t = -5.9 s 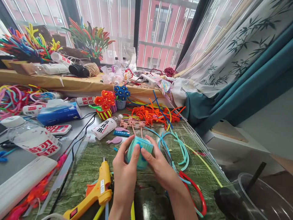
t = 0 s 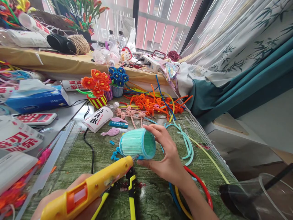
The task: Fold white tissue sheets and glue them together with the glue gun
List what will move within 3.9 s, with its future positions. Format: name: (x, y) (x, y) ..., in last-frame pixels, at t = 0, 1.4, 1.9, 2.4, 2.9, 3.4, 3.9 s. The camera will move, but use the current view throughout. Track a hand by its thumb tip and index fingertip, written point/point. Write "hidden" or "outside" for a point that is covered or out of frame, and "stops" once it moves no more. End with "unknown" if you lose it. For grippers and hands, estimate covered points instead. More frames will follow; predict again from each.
turquoise pipe-cleaner pot with blue letters: (137, 144) (138, 163) (139, 163) (138, 163) (138, 165) (141, 167) (140, 167)
right hand: (136, 160)/(143, 127) (139, 192)/(146, 134) (138, 193)/(146, 134) (137, 198)/(145, 136) (137, 197)/(139, 136) (142, 184)/(140, 135) (140, 182)/(139, 137)

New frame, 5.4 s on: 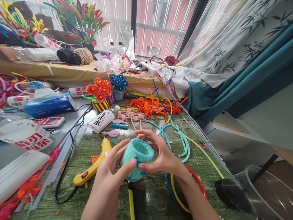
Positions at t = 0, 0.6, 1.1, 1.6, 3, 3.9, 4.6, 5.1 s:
turquoise pipe-cleaner pot with blue letters: (136, 159) (135, 159) (133, 159) (134, 156) (144, 147) (136, 152) (141, 167) (142, 175)
left hand: (138, 153)/(130, 140) (136, 152)/(129, 140) (145, 165)/(125, 141) (126, 151)/(122, 141) (131, 162)/(132, 162) (121, 166)/(118, 157) (136, 190)/(125, 171) unknown
right hand: (137, 170)/(135, 134) (135, 170)/(134, 135) (148, 153)/(135, 135) (150, 170)/(131, 135) (144, 156)/(143, 130) (139, 165)/(135, 131) (143, 195)/(137, 150) (144, 217)/(132, 159)

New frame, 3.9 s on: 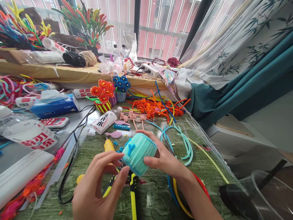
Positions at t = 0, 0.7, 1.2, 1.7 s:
turquoise pipe-cleaner pot with blue letters: (139, 154) (144, 169) (145, 177) (145, 178)
left hand: (124, 167)/(121, 158) (139, 192)/(128, 173) unknown
right hand: (142, 166)/(138, 132) (146, 198)/(140, 152) (148, 219)/(136, 160) (154, 216)/(140, 159)

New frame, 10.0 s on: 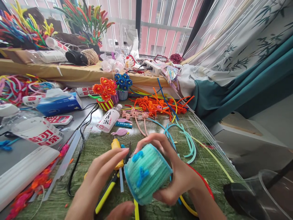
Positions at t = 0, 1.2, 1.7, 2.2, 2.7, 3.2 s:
turquoise pipe-cleaner pot with blue letters: (147, 174) (149, 154) (149, 153) (143, 153) (141, 151) (138, 155)
left hand: (128, 191)/(125, 154) (122, 182)/(131, 180) (126, 178)/(136, 176) unknown
right hand: (156, 207)/(146, 144) (144, 191)/(155, 129) (142, 182)/(157, 133) (140, 192)/(147, 132) (140, 181)/(143, 132) (147, 155)/(138, 137)

